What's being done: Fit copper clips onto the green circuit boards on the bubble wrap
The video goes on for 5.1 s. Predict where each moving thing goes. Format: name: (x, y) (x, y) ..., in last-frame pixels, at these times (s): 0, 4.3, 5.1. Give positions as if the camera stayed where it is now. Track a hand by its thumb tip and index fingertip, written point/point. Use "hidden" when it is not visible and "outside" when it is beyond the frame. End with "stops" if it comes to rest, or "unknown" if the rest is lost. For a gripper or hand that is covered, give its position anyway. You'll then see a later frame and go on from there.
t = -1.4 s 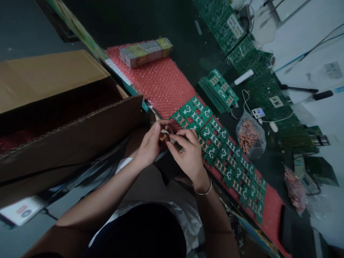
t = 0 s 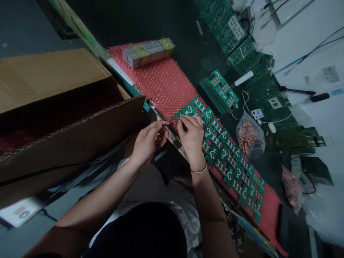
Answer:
copper clip: hidden (247, 225) (255, 211)
left hand: (164, 123)/(170, 125) (256, 238)/(239, 223) (257, 215)/(246, 212)
right hand: (181, 120)/(176, 117) (242, 225)/(247, 217) (251, 218)/(269, 215)

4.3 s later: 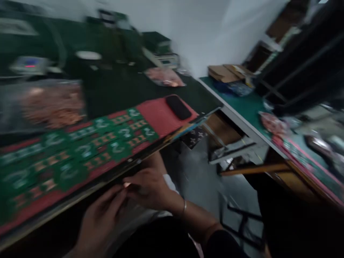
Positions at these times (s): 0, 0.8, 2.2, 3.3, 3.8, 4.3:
copper clip: (127, 185) (85, 192) hidden hidden hidden hidden
left hand: (128, 191)/(126, 192) (89, 193)/(96, 196) outside unknown
right hand: (122, 195)/(120, 183) (95, 199)/(79, 184) outside outside outside outside

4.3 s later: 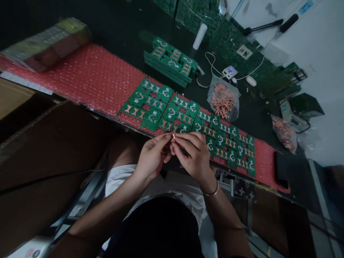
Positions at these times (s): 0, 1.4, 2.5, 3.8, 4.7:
copper clip: hidden hidden hidden (162, 138) (223, 125)
left hand: (177, 136)/(177, 138) (208, 145)/(202, 145) (194, 150)/(195, 142) (166, 139)/(173, 143) (187, 151)/(188, 146)
right hand: (175, 144)/(171, 140) (232, 131)/(228, 129) (199, 131)/(196, 130) (171, 134)/(166, 131) (229, 130)/(227, 128)

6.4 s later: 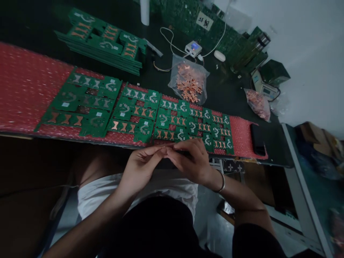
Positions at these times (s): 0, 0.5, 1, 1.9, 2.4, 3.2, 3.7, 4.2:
handful of copper clips: hidden hidden hidden hidden hidden (162, 146) (151, 154) (133, 162)
left hand: (169, 150)/(172, 149) (177, 154)/(181, 151) (169, 152)/(176, 148) (166, 155)/(173, 149) (157, 156)/(166, 151) (160, 130)/(169, 127) (151, 138)/(159, 136) (154, 152)/(155, 157)
right hand: (171, 157)/(167, 154) (180, 155)/(175, 151) (193, 114)/(190, 114) (184, 90)/(187, 86) unknown

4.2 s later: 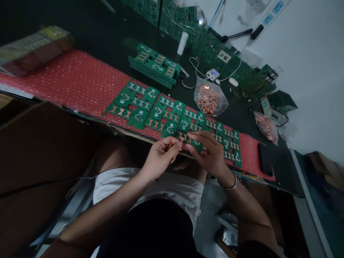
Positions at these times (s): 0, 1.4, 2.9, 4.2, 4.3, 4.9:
left hand: (185, 143)/(182, 148) (186, 146)/(187, 144) (185, 146)/(181, 151) (169, 129)/(176, 131) (168, 130)/(175, 131) (179, 140)/(177, 146)
right hand: (188, 146)/(185, 139) (195, 117)/(192, 117) (184, 151)/(183, 149) (178, 134)/(176, 132) (172, 142)/(171, 140) (181, 142)/(178, 141)

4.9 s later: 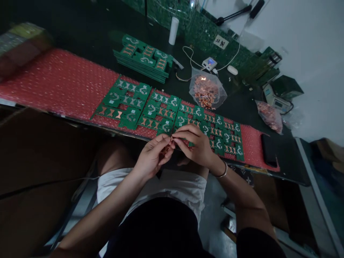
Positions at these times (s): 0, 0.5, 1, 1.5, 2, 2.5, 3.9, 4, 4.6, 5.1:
handful of copper clips: (166, 150) (164, 148) (163, 148) (162, 144) (168, 152) hidden hidden hidden hidden (103, 142)
copper clip: (172, 138) (183, 112) hidden hidden hidden hidden hidden hidden hidden hidden
copper clip: hidden hidden hidden hidden hidden (161, 145) (127, 124) (133, 109) (134, 106) hidden
left hand: (173, 138)/(172, 145) (172, 138)/(175, 135) (170, 138)/(173, 137) (161, 128)/(169, 129) (176, 138)/(176, 146) (160, 137)/(161, 146) (123, 131)/(130, 130) (118, 130)/(124, 123) (104, 124)/(113, 123) (79, 116)/(113, 119)
right hand: (176, 141)/(172, 139) (183, 115)/(180, 114) (183, 108)/(179, 110) (171, 137)/(169, 134) (179, 141)/(175, 139) (165, 145)/(161, 146) (131, 123)/(128, 123) (134, 110)/(132, 110) (134, 106)/(133, 107) (113, 132)/(107, 130)

